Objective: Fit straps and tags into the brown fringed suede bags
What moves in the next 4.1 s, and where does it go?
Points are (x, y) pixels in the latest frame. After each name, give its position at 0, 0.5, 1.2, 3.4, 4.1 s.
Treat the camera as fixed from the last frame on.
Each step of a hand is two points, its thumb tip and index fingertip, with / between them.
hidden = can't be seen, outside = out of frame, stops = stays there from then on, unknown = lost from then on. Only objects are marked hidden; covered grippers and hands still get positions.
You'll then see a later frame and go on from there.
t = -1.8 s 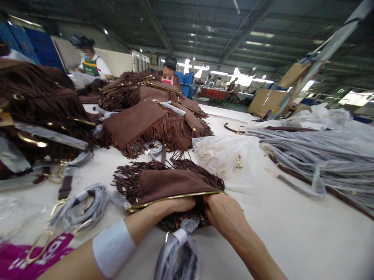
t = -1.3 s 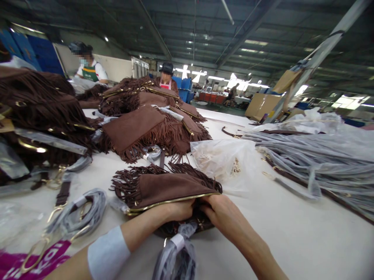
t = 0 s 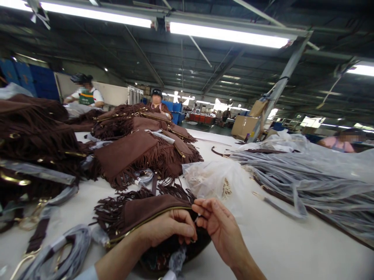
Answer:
brown fringed suede bag: (151, 218) (149, 217) (146, 216) (160, 230) (154, 226)
left hand: (195, 234)/(194, 237) (194, 230)/(194, 232) (192, 215)/(189, 218) (145, 230)/(150, 238) (137, 227)/(139, 234)
right hand: (211, 202)/(204, 206) (199, 212)/(197, 217) (195, 214)/(195, 216) unknown

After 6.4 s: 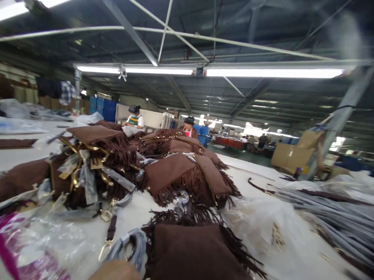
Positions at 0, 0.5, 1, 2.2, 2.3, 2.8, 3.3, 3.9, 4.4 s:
brown fringed suede bag: hidden hidden hidden (194, 242) (193, 236) (191, 224) (204, 244) (193, 248) (188, 243)
brown paper hang tag: hidden hidden hidden (307, 269) outside outside outside outside outside

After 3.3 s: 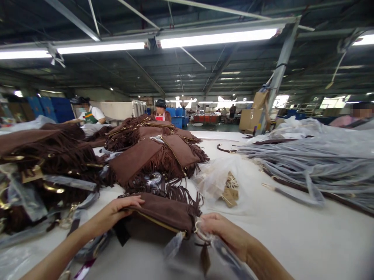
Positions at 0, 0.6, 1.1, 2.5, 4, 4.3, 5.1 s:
brown fringed suede bag: (164, 214) (157, 221) (154, 218) (151, 215) stops
brown paper hang tag: (205, 259) (214, 257) (240, 232) (209, 233) hidden hidden hidden
left hand: (132, 213)/(141, 211) (207, 251)/(206, 243) (200, 228)/(201, 232) (193, 220)/(194, 226) (190, 212)/(191, 216) (196, 210)/(198, 214) (198, 215)/(200, 219)
right hand: (202, 232)/(208, 237) (215, 240)/(217, 243) (229, 218)/(217, 211) (206, 225)/(206, 236) (205, 225)/(201, 223) (203, 217)/(201, 223) (204, 215)/(206, 225)

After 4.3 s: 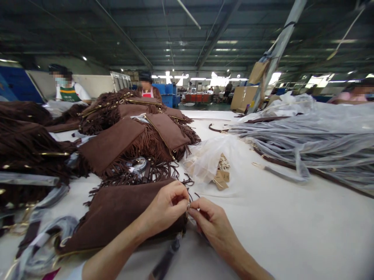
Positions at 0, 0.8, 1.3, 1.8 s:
brown paper hang tag: hidden hidden (202, 219) (198, 212)
left hand: (183, 203)/(184, 208) (185, 207)/(187, 211) (182, 207)/(183, 205) (187, 210)/(187, 202)
right hand: (191, 209)/(189, 216) (192, 206)/(194, 217) (195, 226)/(190, 217) (205, 212)/(203, 218)

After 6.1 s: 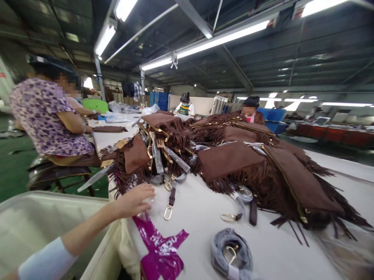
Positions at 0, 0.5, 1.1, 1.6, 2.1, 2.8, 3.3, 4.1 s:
coiled plastic-wrapped strap: (231, 254) (231, 254) (224, 251) (237, 256) (255, 262) (267, 259) (291, 273) (273, 253)
crumpled clear plastic wrap: (140, 204) (158, 206) (154, 199) (161, 205) stops
left hand: (151, 207)/(157, 199) (174, 205)/(169, 217) (181, 226)/(183, 234) (259, 260)/(258, 272) outside (273, 256)/(274, 263) (280, 277)/(282, 279) (268, 248)/(265, 262)

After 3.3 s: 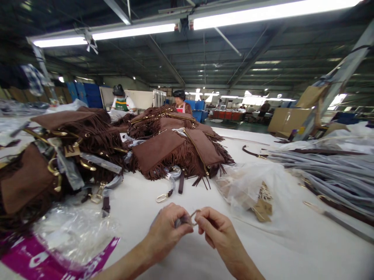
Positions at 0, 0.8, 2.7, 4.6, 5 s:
coiled plastic-wrapped strap: (178, 223) (174, 214) hidden hidden hidden
brown fringed suede bag: (205, 148) (205, 148) (204, 149) (192, 180) (182, 210)
left hand: (187, 226)/(188, 227) (181, 210)/(179, 222) (201, 162)/(201, 164) (179, 173)/(177, 174) (162, 225)/(181, 215)

